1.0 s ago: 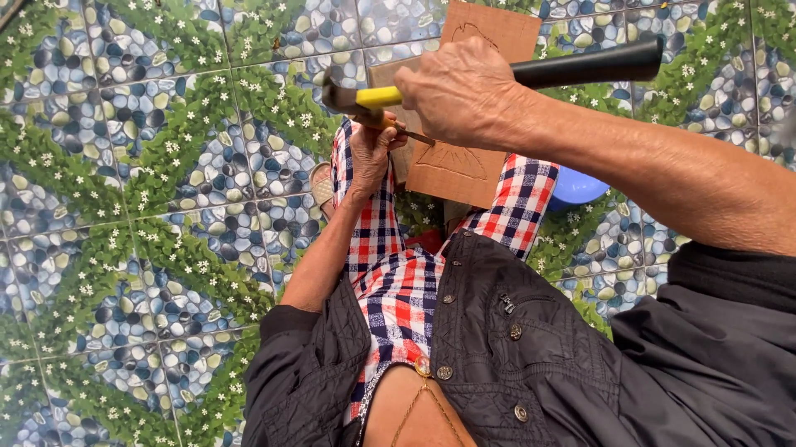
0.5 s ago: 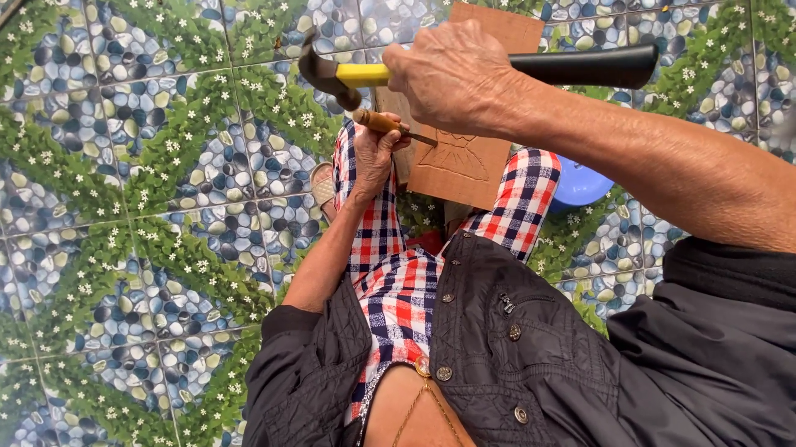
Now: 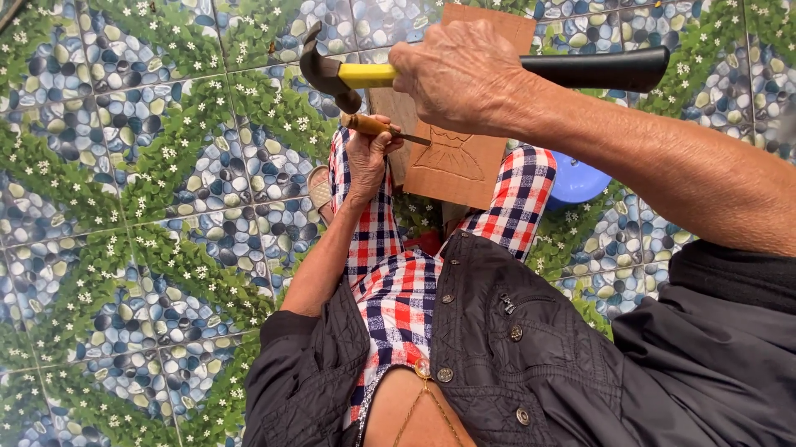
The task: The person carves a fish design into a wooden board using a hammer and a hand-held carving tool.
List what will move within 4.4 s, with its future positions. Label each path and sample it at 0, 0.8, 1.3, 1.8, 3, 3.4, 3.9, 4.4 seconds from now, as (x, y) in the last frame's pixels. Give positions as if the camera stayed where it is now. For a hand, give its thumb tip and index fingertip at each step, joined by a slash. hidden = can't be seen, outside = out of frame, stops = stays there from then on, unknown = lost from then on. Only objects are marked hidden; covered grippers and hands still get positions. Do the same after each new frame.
claw hammer with yellow and black handle: (485, 72) (474, 71) (448, 64) (462, 76) (478, 81) (488, 82) (479, 86) (475, 89)
right hand: (402, 76)/(424, 72) (395, 84)/(409, 73) (370, 75)/(389, 71) (378, 96)/(400, 81) (400, 92)/(411, 86) (412, 91)/(422, 89) (406, 96)/(414, 90) (400, 97)/(417, 93)

